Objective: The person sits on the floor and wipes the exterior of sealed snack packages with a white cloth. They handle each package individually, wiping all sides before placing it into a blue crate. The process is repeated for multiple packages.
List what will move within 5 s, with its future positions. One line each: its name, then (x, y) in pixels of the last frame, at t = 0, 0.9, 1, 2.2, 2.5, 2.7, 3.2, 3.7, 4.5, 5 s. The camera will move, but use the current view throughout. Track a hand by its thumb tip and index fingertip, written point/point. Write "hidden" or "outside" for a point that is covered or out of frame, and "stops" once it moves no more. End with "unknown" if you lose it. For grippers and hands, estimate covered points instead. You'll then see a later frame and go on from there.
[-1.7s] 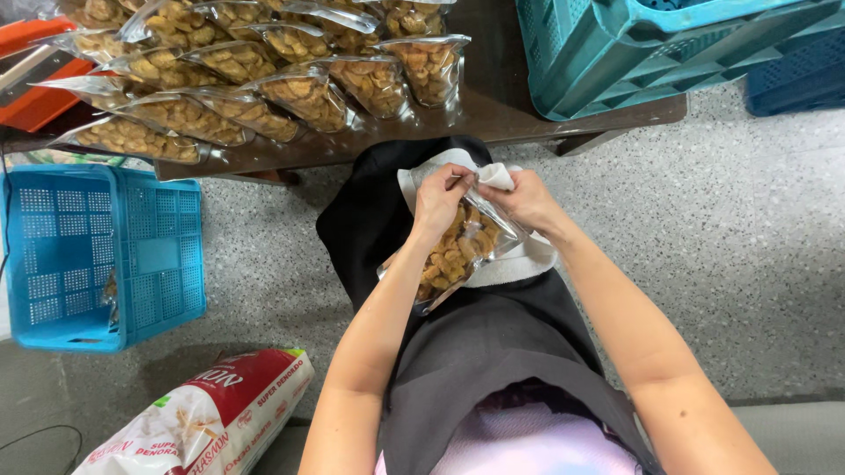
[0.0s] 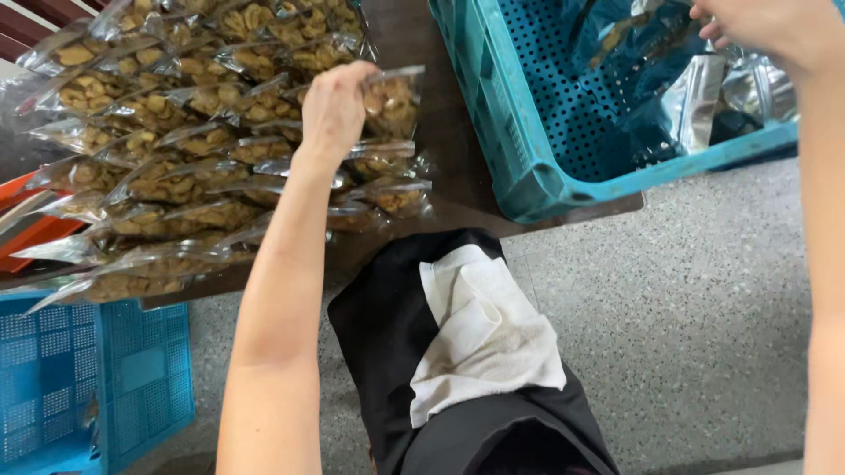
clear and silver snack pouch: (389, 104) (362, 147) (362, 147) hidden hidden hidden hidden hidden hidden hidden
clear and silver snack pouch: hidden hidden (699, 209) (435, 326) (431, 333) (430, 332) (430, 332) (396, 366) (412, 408) (368, 362)
white wiping cloth: (491, 330) (491, 330) (491, 330) (589, 312) (495, 319) (461, 324) (568, 297) (461, 311) (468, 325) (459, 330)
left hand: (360, 81)/(375, 69) (352, 215)/(390, 131) (386, 334)/(390, 185) (370, 347)/(396, 325) (399, 350)/(401, 332) (401, 362)/(398, 339) (382, 356)/(382, 340) (381, 357)/(382, 339) (389, 397)/(392, 398) (387, 386)/(388, 391)

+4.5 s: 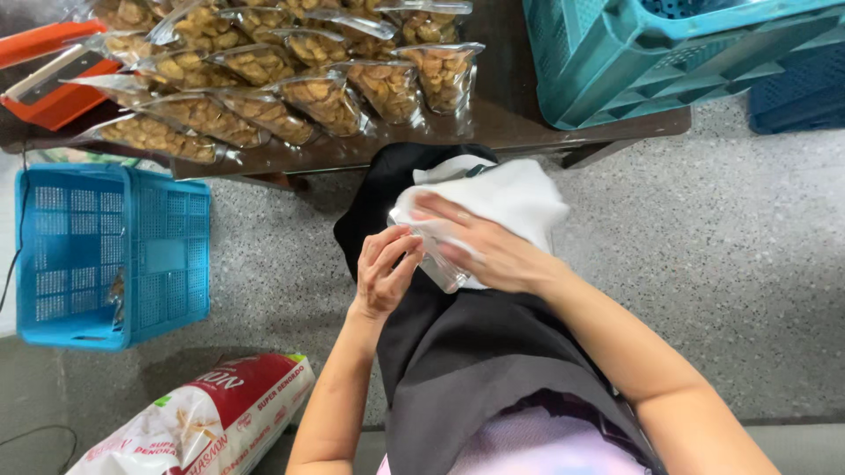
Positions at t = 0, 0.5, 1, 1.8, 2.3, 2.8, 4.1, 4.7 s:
clear and silver snack pouch: (441, 259) (401, 212) (451, 217) (437, 267) (443, 259) (466, 249) (461, 241) (459, 242)
white wiping cloth: (499, 205) (488, 210) (553, 219) (483, 183) (537, 189) (537, 235) (562, 215) (519, 194)
left hand: (418, 250)/(423, 245) (416, 240)/(419, 240) (412, 230)/(412, 227) (411, 265)/(425, 256) (430, 258)/(443, 245) (475, 191)/(477, 178) (501, 189)/(481, 172) (498, 188)/(482, 176)
right hand: (456, 249)/(435, 207) (446, 267)/(422, 229) (589, 205)/(551, 196) (460, 250)/(445, 219) (587, 165)/(562, 163) (533, 244)/(533, 245) (598, 191)/(568, 191) (507, 199)/(502, 190)

